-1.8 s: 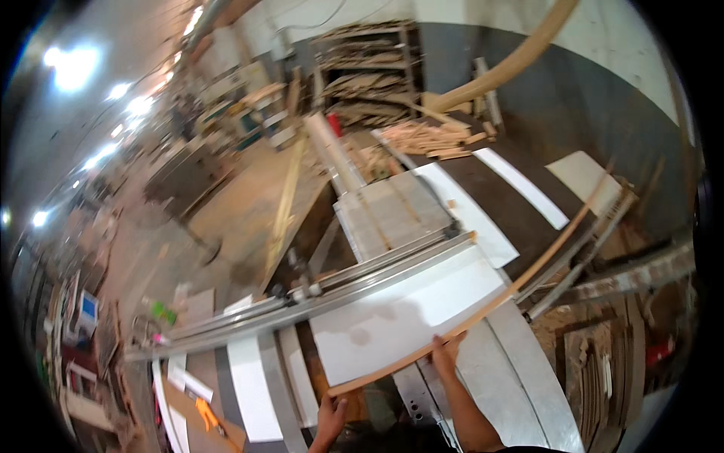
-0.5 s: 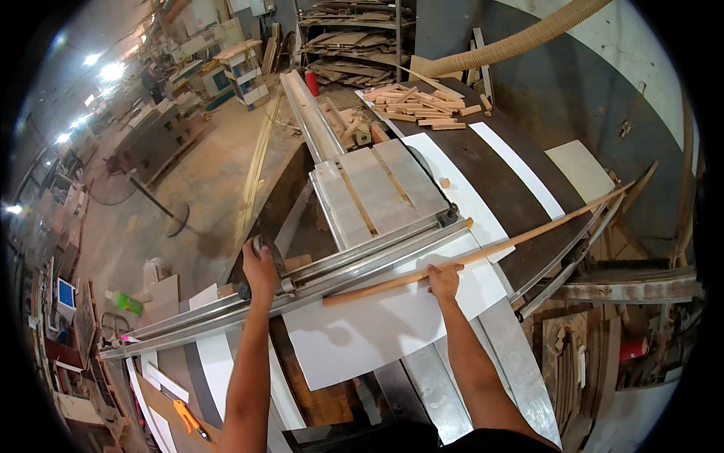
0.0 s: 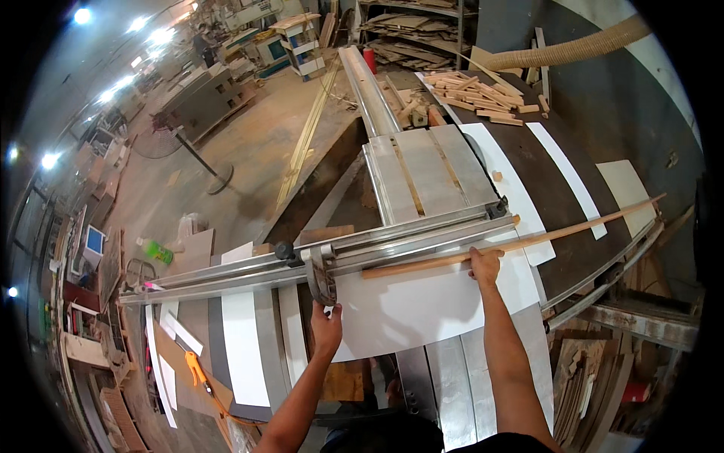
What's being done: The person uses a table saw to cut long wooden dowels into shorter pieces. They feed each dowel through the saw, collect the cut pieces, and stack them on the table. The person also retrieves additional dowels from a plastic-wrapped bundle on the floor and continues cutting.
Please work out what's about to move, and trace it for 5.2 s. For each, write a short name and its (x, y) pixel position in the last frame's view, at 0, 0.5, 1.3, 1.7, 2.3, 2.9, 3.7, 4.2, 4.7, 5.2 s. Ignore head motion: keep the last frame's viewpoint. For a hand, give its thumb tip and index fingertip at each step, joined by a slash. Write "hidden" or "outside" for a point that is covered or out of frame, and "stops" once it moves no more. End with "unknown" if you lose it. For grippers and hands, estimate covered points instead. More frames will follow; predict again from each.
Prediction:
long wooden dowel: (509, 246) (524, 226) (501, 240) (486, 244) (488, 245) (499, 237) (502, 236) stops
left hand: (341, 308)/(328, 294) (416, 267)/(408, 231) (426, 268)/(416, 239) (409, 268)/(416, 240) (453, 265)/(440, 232) (472, 253)/(459, 226) stops
right hand: (473, 247)/(491, 254) (469, 242)/(474, 250) (548, 235)/(550, 220) (538, 236)/(538, 223) (536, 240)/(537, 226) (525, 238)/(529, 224) (525, 237)/(529, 224) (523, 236)/(527, 222) (548, 224)/(550, 213) (547, 224)/(550, 212)

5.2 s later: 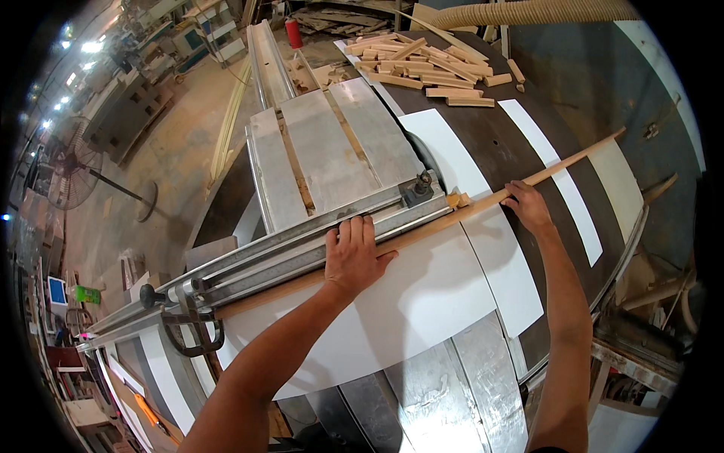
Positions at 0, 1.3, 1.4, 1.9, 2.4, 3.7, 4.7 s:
long wooden dowel: (446, 221) (443, 223) (444, 222) (446, 220) (550, 176) (537, 249) (417, 281)
short wooden dowel: hidden hidden hidden hidden (357, 253) (338, 266) (366, 386)
left hand: (393, 256)/(365, 219) (394, 257)/(364, 218) (393, 256)/(364, 218) (392, 256)/(364, 219) (390, 253)/(362, 216) (393, 249)/(372, 212) (354, 404)/(361, 386)
right hand: (506, 201)/(509, 185) (506, 201)/(509, 185) (506, 201)/(509, 184) (507, 200)/(509, 184) (509, 203)/(512, 185) (468, 359)/(471, 330) (308, 342)/(319, 316)

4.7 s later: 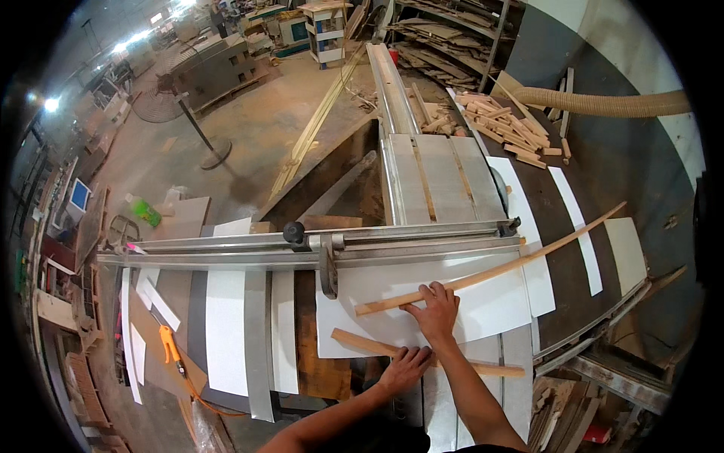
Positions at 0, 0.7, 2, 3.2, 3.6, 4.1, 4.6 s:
long wooden dowel: (498, 272) (501, 256) (504, 252) (504, 249) (503, 248) (571, 234) (574, 248)
left hand: (418, 370)/(429, 354) (411, 279)/(406, 243) (490, 262)/(483, 231) (486, 258)/(481, 229) stops
right hand: (405, 307)/(422, 288) (519, 274)/(529, 257) (538, 253)/(544, 242) (548, 246)/(552, 235) (548, 246)/(552, 234) (548, 246)/(552, 236) (552, 268)/(559, 252)

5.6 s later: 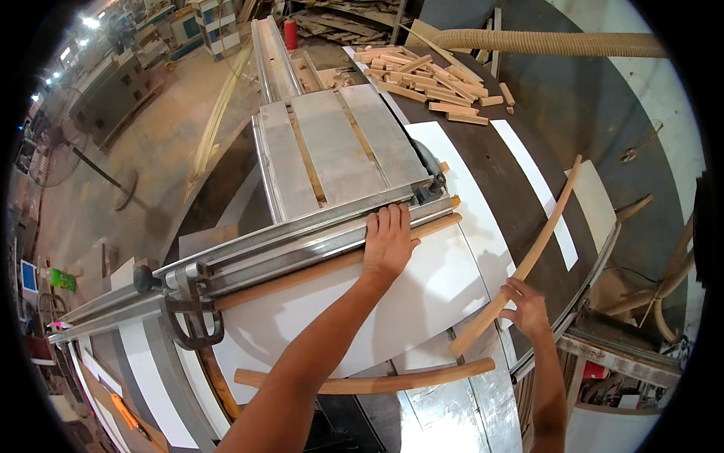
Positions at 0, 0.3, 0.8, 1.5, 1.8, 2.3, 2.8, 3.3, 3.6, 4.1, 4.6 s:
long wooden dowel: (527, 263) (515, 275) (453, 253) (428, 237) (422, 244) (402, 247) (410, 241) (418, 237) stops
short wooden dowel: (342, 262) (341, 267) (359, 330) (370, 365) stops
left hand: (418, 241)/(401, 205) (395, 278)/(398, 246) (364, 390)/(346, 335) (340, 279)/(321, 239) (343, 280)/(330, 239) (315, 281)/(325, 237) (393, 258)/(374, 217) stops
right hand: (501, 314)/(504, 289) (479, 334)/(486, 307) (380, 305)/(397, 278) (490, 236)/(497, 212) (504, 223)/(506, 205) (486, 225)/(490, 207) (479, 224)/(483, 208) (480, 222)/(485, 202) (488, 216)/(492, 197) stops

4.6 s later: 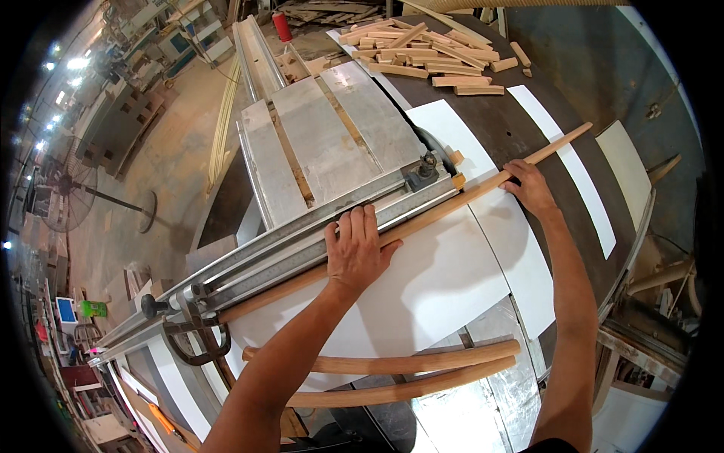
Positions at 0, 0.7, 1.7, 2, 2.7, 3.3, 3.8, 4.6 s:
long wooden dowel: (423, 219) (536, 158) (560, 197) (562, 213) (599, 253) (584, 415) hidden hidden
short wooden dowel: (385, 366) (385, 366) (385, 366) (385, 366) (385, 366) (391, 358) outside outside
short wooden dowel: hidden (347, 260) (345, 260) (345, 263) (343, 263) (365, 345) outside outside
left hand: (397, 245)/(367, 208) (396, 244)/(366, 208) (395, 242)/(368, 205) (396, 240)/(369, 204) (383, 275)/(385, 246) (389, 371)/(387, 343) unknown
right hand: (505, 186)/(506, 166) (503, 186)/(506, 166) (535, 228)/(542, 202) (551, 235)/(560, 204) (594, 267)/(595, 223) (564, 437)/(594, 385) outside outside

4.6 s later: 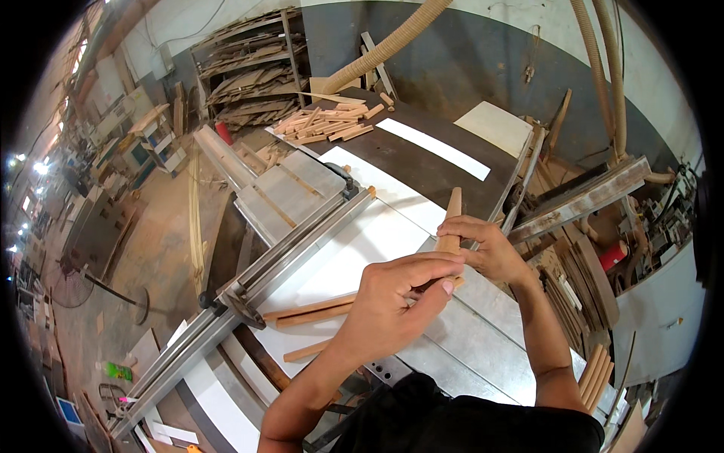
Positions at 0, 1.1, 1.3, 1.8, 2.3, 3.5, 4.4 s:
long wooden dowel: (450, 232) (437, 233) (435, 233) (361, 276) (325, 283) (315, 269) (314, 261)
short wooden dowel: (311, 350) (379, 325) (380, 333) stops
short wooden dowel: (330, 313) (374, 318) (375, 326) (379, 330) stops
short wooden dowel: (328, 304) (367, 312) (368, 320) stops
metal flip stop: (243, 309) (243, 309) (243, 309) (239, 309) (215, 267) (217, 272) (217, 272)
left hand: (449, 284)/(458, 266) (382, 332)/(367, 302) (388, 339)/(371, 315) (246, 314)/(243, 318) (258, 282)/(237, 269) (300, 287)/(283, 264) (298, 283)/(275, 264)

